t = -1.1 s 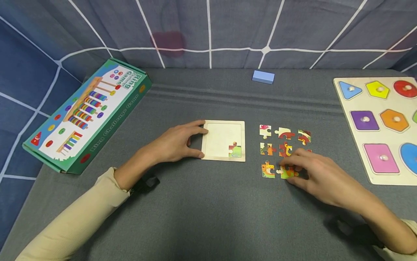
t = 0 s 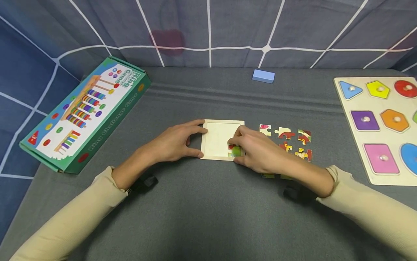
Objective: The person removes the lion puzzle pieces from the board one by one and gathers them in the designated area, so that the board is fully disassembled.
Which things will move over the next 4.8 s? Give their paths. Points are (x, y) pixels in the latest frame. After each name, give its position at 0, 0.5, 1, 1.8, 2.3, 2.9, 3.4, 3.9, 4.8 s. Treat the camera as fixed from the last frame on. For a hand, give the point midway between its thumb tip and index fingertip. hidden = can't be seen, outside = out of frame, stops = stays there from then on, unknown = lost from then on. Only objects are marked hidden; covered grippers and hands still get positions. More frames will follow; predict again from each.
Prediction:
green and red jigsaw corner piece: (235, 151) (235, 150) (235, 150) (236, 150) (237, 150) (242, 149) (251, 153) (276, 156) (308, 175)
right hand: (231, 155) (231, 156) (231, 156) (232, 154) (232, 155) (237, 154) (248, 156) (271, 159) (305, 179)

